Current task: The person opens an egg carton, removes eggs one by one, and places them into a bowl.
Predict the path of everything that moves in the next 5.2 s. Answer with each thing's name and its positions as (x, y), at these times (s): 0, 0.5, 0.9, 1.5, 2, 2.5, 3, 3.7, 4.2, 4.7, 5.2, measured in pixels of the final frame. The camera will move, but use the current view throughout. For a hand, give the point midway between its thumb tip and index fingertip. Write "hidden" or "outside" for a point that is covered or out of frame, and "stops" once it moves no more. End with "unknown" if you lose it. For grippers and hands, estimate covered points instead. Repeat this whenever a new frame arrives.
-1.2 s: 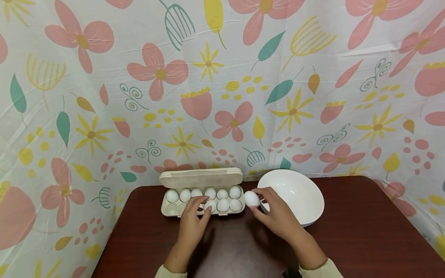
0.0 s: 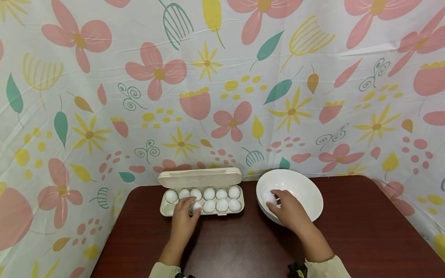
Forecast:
white egg: (268, 198) (270, 203) (271, 205) (272, 205) (273, 205) (273, 205) (277, 206) stops
white egg: (197, 207) (197, 206) (196, 207) (197, 207) (197, 207) (196, 206) (196, 205) (200, 200) (211, 205) (224, 211) (231, 216)
left hand: (206, 203) (206, 204) (206, 204) (206, 205) (206, 204) (206, 204) (205, 202) (207, 198) (218, 201) (231, 208) (237, 213)
right hand: (277, 198) (276, 204) (277, 207) (279, 205) (281, 206) (281, 205) (283, 204) (269, 195) (257, 203) (245, 213) (240, 218)

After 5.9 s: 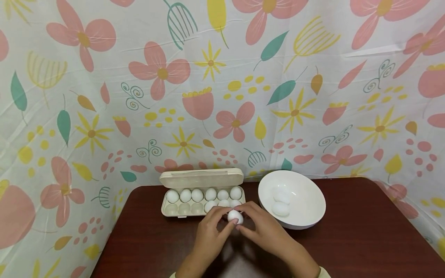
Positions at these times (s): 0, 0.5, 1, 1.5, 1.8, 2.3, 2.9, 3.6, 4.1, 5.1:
white egg: (235, 218) (238, 215) (248, 209) (263, 201) (269, 199) (273, 202) (275, 207) stops
left hand: (243, 216) (240, 212) (230, 205) (224, 200) (223, 200) (223, 203) stops
right hand: (241, 220) (245, 217) (254, 210) (269, 201) (275, 199) (280, 202) (281, 210) stops

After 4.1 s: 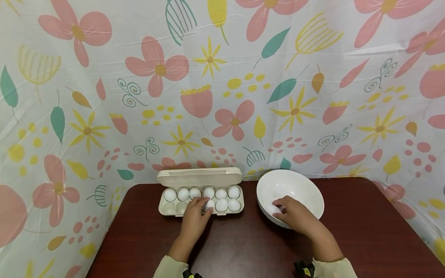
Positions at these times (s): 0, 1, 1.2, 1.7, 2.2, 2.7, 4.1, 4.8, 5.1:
white egg: (210, 205) (209, 205) (209, 205) (210, 205) (209, 200) (214, 199) (236, 213) (242, 210) (249, 206)
left hand: (219, 203) (219, 203) (219, 203) (219, 203) (218, 198) (223, 198) (245, 211) (244, 209) (238, 206)
right hand: (280, 211) (282, 209) (281, 208) (281, 205) (276, 196) (269, 197) (244, 214) (249, 212) (256, 207)

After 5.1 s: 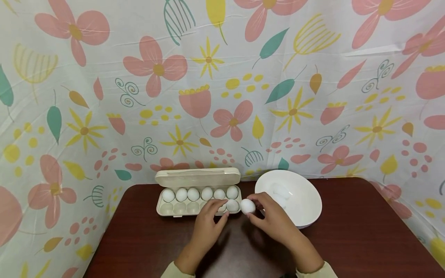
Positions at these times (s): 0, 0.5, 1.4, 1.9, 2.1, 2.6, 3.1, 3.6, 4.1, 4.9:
white egg: (248, 206) (262, 198) (290, 193) (292, 198) (292, 199) (290, 201) (290, 202) (290, 202) (292, 205) (292, 205)
white egg: (221, 208) (221, 208) (221, 204) (222, 204) (222, 204) (222, 204) (222, 204) (221, 204) (221, 203) (222, 198)
right hand: (254, 207) (269, 198) (297, 193) (300, 198) (300, 200) (300, 203) (299, 204) (299, 205) (299, 200) (285, 191)

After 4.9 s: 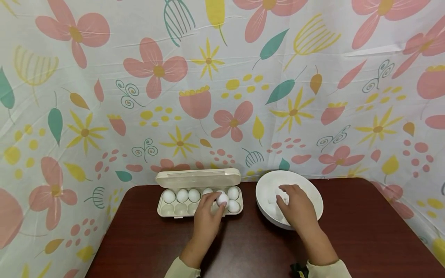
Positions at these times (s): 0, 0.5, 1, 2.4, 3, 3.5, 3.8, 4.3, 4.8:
white egg: (222, 199) (229, 202) (237, 207) (247, 205) (267, 197) (285, 199) (288, 204) (289, 208) (288, 211)
left hand: (231, 199) (237, 201) (245, 205) stops
right hand: (286, 192) (263, 200) (249, 208) (254, 207) (275, 198) (292, 200) (296, 206) (298, 211) (297, 212)

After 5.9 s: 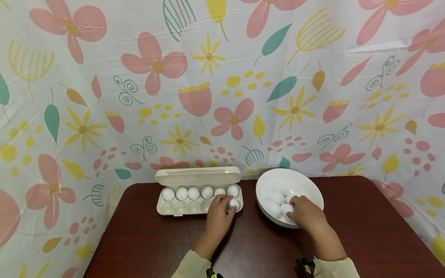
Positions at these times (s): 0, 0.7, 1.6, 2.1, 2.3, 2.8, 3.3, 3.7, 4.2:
white egg: (234, 204) (234, 204) (232, 202) (231, 199) (230, 198) (228, 195) (229, 193) (236, 195) (247, 202)
beige egg carton: (199, 191) (199, 191) (199, 191) (199, 186) (200, 185) stops
left hand: (242, 202) (242, 202) (241, 200) (240, 197) (239, 197) (237, 193) (237, 192) (244, 194) (255, 202)
right hand: (296, 210) (297, 208) (295, 196) (287, 193) (285, 193) (282, 194) (277, 194) (265, 198) (258, 203)

